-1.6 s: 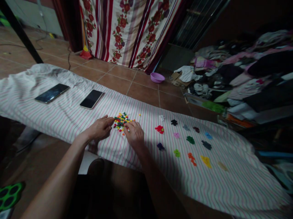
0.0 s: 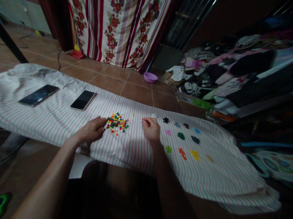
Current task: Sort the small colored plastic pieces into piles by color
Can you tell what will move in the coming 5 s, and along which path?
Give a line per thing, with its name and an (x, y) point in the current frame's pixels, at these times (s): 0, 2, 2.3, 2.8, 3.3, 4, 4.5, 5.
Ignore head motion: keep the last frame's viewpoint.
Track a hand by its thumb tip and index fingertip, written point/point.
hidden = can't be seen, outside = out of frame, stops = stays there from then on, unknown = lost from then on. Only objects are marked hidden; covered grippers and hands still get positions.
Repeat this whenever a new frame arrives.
left hand: (103, 128)/(108, 122) (104, 128)/(108, 122) (103, 128)/(108, 122) (103, 128)/(108, 122) (103, 128)/(107, 122) (103, 126)/(107, 122) (125, 132)/(128, 128) (135, 137)/(135, 138)
right hand: (145, 121)/(142, 120) (154, 127)/(152, 126) (159, 127)/(156, 125) (156, 129)/(153, 128) (157, 127)/(156, 127) (137, 131)/(136, 132) (143, 134)/(142, 136) (173, 144)/(167, 141)

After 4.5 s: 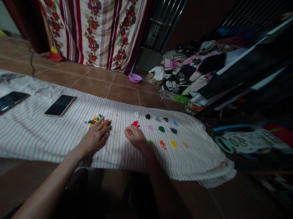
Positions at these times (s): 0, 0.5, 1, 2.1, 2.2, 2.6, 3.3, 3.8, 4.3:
left hand: (107, 132)/(111, 128) (117, 136)/(119, 136) (119, 134)/(118, 136) (116, 135)/(116, 137) (116, 135)/(116, 137) (112, 136)/(115, 135) (110, 140)/(113, 137) (111, 138)/(114, 138) (111, 138)/(113, 139)
right hand: (126, 132)/(125, 133) (153, 136)/(148, 135) (154, 143)/(150, 142) (145, 131)/(141, 131) (138, 131)/(134, 132) (117, 136)/(114, 135) (131, 126)/(131, 119) (133, 124)/(132, 121) (132, 124)/(129, 122)

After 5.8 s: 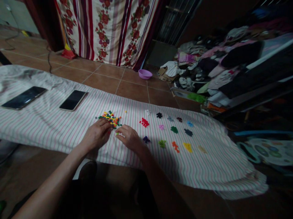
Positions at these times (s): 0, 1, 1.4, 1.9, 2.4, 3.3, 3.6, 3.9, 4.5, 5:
light green plastic piece: (117, 134) (160, 137) (161, 140) hidden hidden hidden hidden hidden hidden hidden
left hand: (110, 129)/(113, 129) (100, 122)/(102, 122) (102, 123)/(104, 122) (102, 122)/(103, 122) (101, 122)/(103, 122) (97, 121)/(100, 121) (97, 121)/(100, 121) (99, 120)/(102, 121) (96, 120)/(99, 120) (95, 119)/(99, 119)
right hand: (116, 135)/(116, 135) (163, 139)/(159, 138) (165, 143)/(159, 141) (161, 145)/(157, 143) (161, 144)/(158, 143) (146, 128)/(140, 126) (144, 122)/(140, 121) (139, 122)/(136, 121) (143, 123)/(138, 122) (141, 123)/(138, 123)

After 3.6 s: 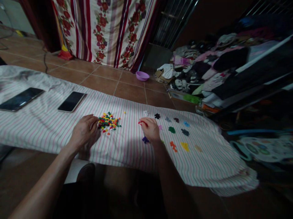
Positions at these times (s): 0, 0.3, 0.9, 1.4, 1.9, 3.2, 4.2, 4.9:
dark green plastic piece: (120, 126) (120, 126) (120, 126) (120, 126) (120, 126) (122, 126) (165, 123) (173, 129)
right hand: (143, 123)/(138, 122) (138, 123)/(135, 122) (142, 124)/(137, 123) (140, 124)/(137, 124) (132, 120)/(130, 120) (125, 129)/(121, 128) (167, 126)/(163, 122) (176, 132)/(174, 128)

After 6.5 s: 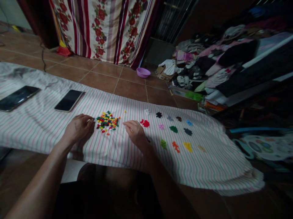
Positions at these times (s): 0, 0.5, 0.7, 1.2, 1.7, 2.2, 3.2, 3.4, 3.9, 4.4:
dark green plastic piece: (117, 126) (117, 126) (117, 125) (123, 125) (144, 121) (167, 123) hidden hidden hidden hidden
right hand: (127, 126)/(122, 125) (118, 126)/(117, 126) (118, 127)/(117, 127) (126, 127)/(122, 125) (146, 124)/(142, 122) (169, 125)/(165, 122) (159, 124)/(157, 119) (143, 126)/(142, 119) (142, 123)/(140, 119) (140, 123)/(137, 121)

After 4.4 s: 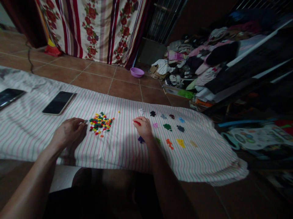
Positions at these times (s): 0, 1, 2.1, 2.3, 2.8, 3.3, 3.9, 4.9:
red plastic piece: (114, 119) (114, 119) (114, 119) (114, 119) (114, 119) (114, 119) (117, 117) (130, 118)
right hand: (134, 123)/(132, 121) (137, 126)/(135, 120) (137, 122)/(135, 119) (130, 121)/(127, 119) (116, 121)/(110, 117) (115, 121)/(112, 120) (118, 119)/(115, 119) (130, 122)/(127, 119)

